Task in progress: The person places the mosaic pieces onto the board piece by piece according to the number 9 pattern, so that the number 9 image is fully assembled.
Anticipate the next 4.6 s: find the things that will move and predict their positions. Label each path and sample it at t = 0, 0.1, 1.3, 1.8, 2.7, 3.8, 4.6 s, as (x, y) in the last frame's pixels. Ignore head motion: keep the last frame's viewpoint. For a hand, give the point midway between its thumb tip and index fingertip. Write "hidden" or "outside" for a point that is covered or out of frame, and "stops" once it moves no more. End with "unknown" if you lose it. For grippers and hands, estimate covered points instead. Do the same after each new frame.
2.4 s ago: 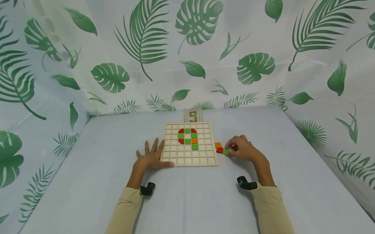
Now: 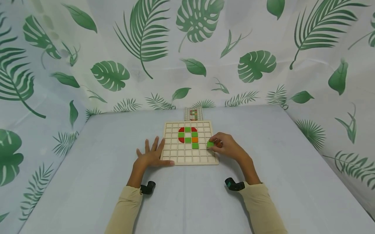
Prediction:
green square tile: (210, 145) (208, 146) (196, 152) stops
right hand: (215, 146) (214, 146) (201, 153) (202, 152) (201, 152) (201, 153) (212, 143)

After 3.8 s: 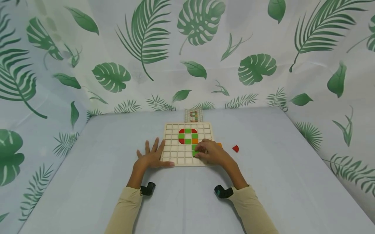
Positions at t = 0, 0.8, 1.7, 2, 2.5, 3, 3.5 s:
right hand: (201, 154) (212, 145) (238, 145) (240, 149) stops

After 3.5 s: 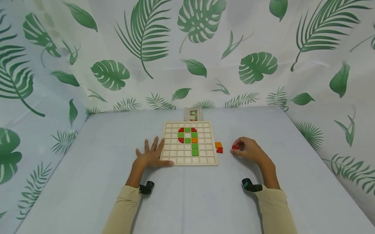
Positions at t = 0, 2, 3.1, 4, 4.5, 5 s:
red quarter-circle tile: (236, 148) (203, 154) (195, 158) stops
right hand: (239, 149) (207, 156) (200, 160) (200, 159) (203, 156) (211, 152)

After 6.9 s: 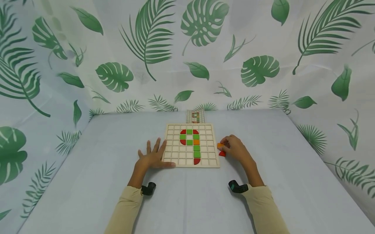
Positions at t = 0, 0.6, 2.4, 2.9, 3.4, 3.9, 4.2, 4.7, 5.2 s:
orange square tile: (220, 146) (221, 144) (204, 151) (199, 154) (193, 158) (190, 160) stops
right hand: (226, 146) (227, 145) (209, 152) (203, 156) (197, 159) (195, 161) stops

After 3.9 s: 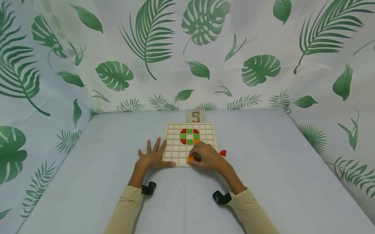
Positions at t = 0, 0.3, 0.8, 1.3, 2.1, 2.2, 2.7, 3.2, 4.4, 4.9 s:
right hand: (196, 160) (195, 161) (195, 161) (195, 161) (201, 156) (203, 155) (216, 149) (227, 152) (231, 150) (232, 150)

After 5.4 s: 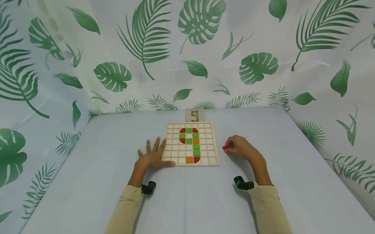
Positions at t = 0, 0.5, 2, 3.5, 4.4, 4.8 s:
red quarter-circle tile: (226, 148) (224, 148) (194, 152) (181, 157) stops
right hand: (232, 150) (230, 149) (200, 155) (186, 158) (188, 159) (190, 159)

